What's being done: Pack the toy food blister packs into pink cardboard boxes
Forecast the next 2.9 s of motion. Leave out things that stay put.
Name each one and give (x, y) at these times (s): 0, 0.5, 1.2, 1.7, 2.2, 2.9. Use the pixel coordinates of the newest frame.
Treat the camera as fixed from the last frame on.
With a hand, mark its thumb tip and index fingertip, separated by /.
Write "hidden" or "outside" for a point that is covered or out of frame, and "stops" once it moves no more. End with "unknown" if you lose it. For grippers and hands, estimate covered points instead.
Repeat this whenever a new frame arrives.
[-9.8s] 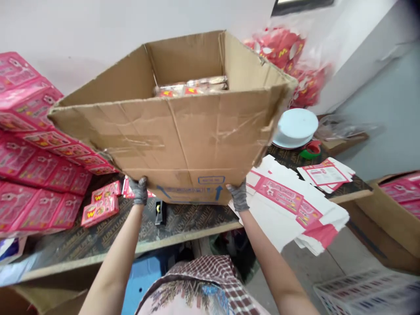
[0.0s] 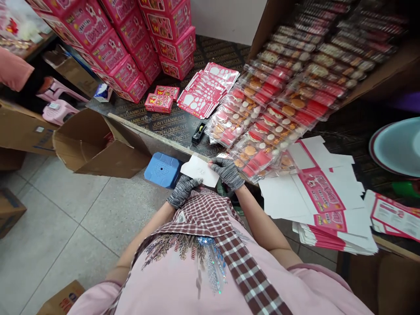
small card with white back: (200, 171) (188, 173) (184, 167) (190, 151) (200, 145) (197, 135)
left hand: (204, 179)/(202, 177) (189, 180)/(189, 180) (184, 175)/(185, 175) (164, 154)/(167, 156) (192, 153)/(193, 147) (190, 142)/(190, 143)
right hand: (209, 164)/(207, 165) (200, 165)/(200, 169) (196, 166)/(203, 174) (199, 154)/(204, 162) (209, 144)/(212, 157) (209, 131)/(212, 140)

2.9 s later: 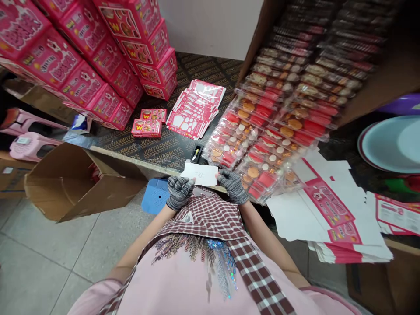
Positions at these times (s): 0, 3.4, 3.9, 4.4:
small card with white back: (200, 174) hidden (184, 170) (171, 153)

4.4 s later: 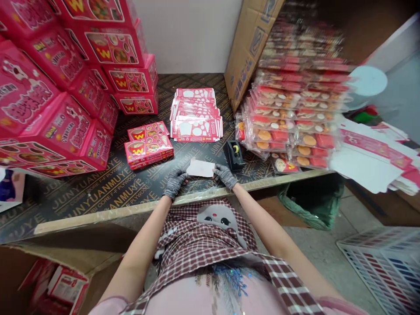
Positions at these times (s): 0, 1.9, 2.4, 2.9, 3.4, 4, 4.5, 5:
small card with white back: (201, 168) (103, 196) stops
small pink toy food boxes: (148, 131) (148, 131) (148, 131) (145, 124) (142, 117) (147, 147) (143, 129) (143, 129)
bunch of flat pink box blanks: (196, 129) (196, 129) (196, 129) (196, 129) (196, 129) (196, 129) (196, 129) (199, 142)
right hand: (209, 169)/(213, 171) (236, 183)/(234, 188) (214, 173)/(213, 172) (208, 178)/(206, 165) unknown

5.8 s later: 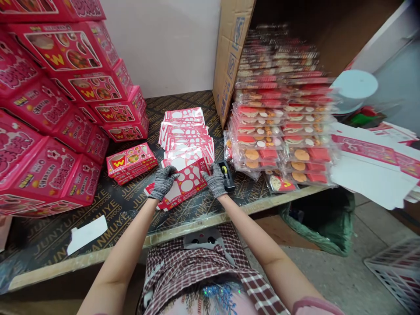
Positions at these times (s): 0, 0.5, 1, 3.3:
bunch of flat pink box blanks: (182, 183) (186, 187) (185, 194) (176, 194)
left hand: (177, 174)/(176, 172) (189, 189)/(186, 172) (198, 211)/(195, 180) (182, 209)/(173, 182)

